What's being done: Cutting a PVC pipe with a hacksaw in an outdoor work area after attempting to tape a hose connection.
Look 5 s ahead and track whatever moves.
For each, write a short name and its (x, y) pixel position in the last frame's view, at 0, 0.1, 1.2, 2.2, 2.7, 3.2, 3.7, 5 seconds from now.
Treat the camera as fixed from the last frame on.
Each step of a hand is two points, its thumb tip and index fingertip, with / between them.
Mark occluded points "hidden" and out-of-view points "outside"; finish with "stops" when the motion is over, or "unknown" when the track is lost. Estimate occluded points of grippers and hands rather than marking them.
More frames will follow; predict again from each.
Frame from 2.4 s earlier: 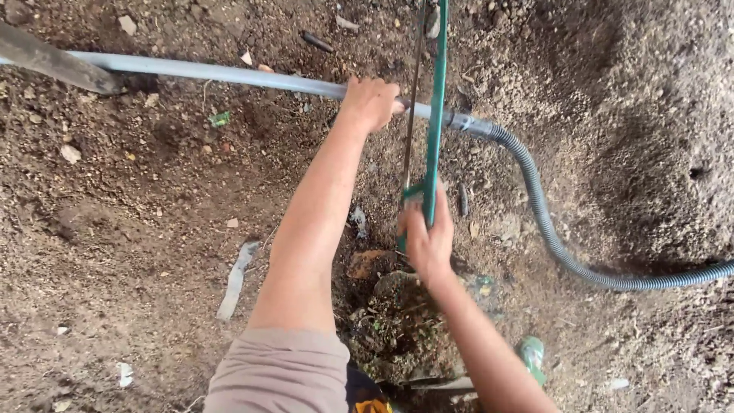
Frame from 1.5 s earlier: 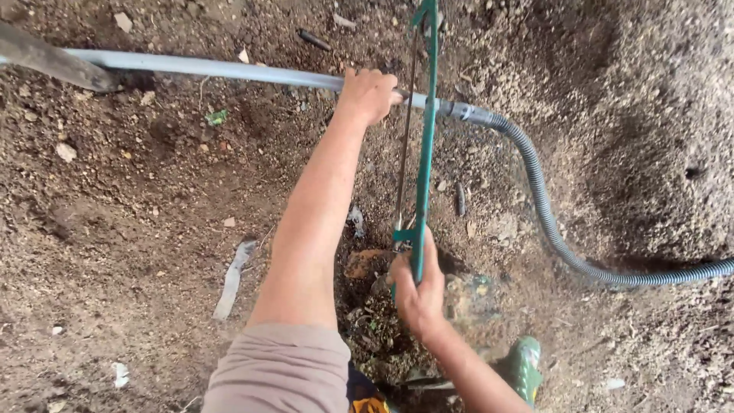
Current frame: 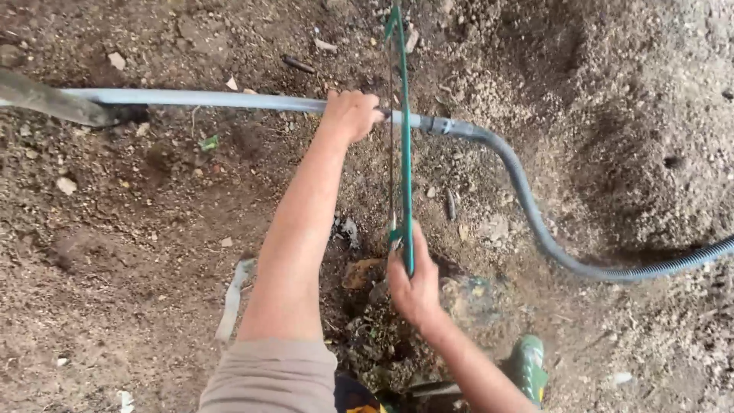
green hacksaw: (406, 143) (412, 126) (412, 121) (406, 123) (413, 120) (405, 122) (410, 122) (403, 164)
right hand: (399, 256)/(402, 218) (406, 224)/(407, 189) (400, 200)/(398, 178) (398, 202)/(393, 184) (402, 196)/(397, 176) (397, 201)/(391, 186) (398, 195)/(394, 181) (394, 287)/(399, 251)

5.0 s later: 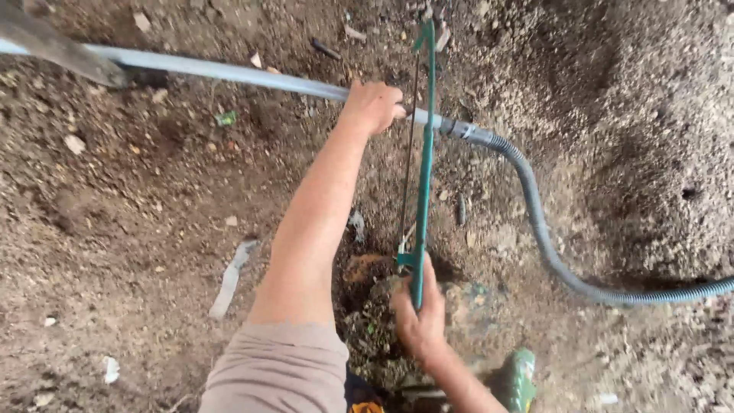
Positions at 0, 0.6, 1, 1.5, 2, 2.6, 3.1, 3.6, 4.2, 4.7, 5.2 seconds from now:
green hacksaw: (425, 163) (427, 166) (433, 156) (437, 136) (440, 126) (434, 141) (433, 135) (437, 136) (430, 153) (433, 148) (431, 133)
right hand: (401, 286)/(410, 250) (407, 288)/(408, 260) (415, 230)/(418, 200) (416, 210)/(414, 190) (418, 199)/(426, 163) (415, 235)/(418, 202) (414, 222)/(415, 196) (411, 220)/(417, 187) (408, 264)/(419, 220) (413, 247)/(418, 208) (412, 221)/(415, 191)

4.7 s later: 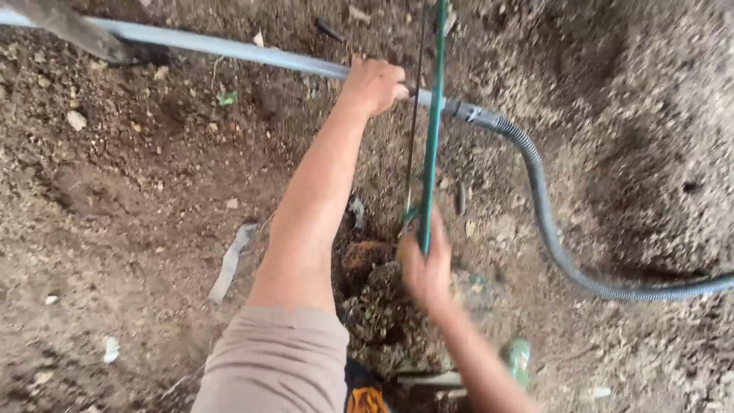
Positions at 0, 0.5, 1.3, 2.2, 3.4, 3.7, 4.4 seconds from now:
green hacksaw: (434, 128) (431, 114) (426, 166) (437, 120) (425, 148) (432, 113) (434, 107)
right hand: (411, 228)/(417, 189) (410, 203)/(414, 172) (410, 290)/(405, 267) (413, 205)/(408, 193) (397, 278)/(399, 245) (414, 193)/(410, 168) (413, 182)/(417, 155)

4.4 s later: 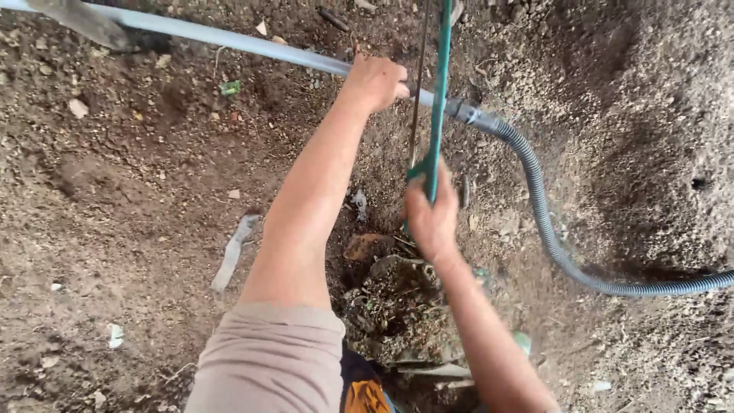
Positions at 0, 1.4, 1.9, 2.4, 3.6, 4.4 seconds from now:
green hacksaw: (438, 106) (427, 169) (434, 165) (443, 180) (443, 179) (538, 148)
grey PVC pipe with attached corrugated hose: (307, 59) (306, 55) (302, 53) (306, 60) (295, 61) (337, 18)
left hand: (405, 94)/(398, 95) (342, 126)/(335, 119) (395, 80)/(404, 50) (385, 100)/(385, 88) (410, 74)/(389, 101) (413, 25)/(382, 35)
right hand: (417, 180)/(421, 153) (402, 279)/(416, 240) (421, 287)/(425, 250) (428, 307)/(426, 268) (426, 322)/(438, 274) (482, 302)/(497, 266)

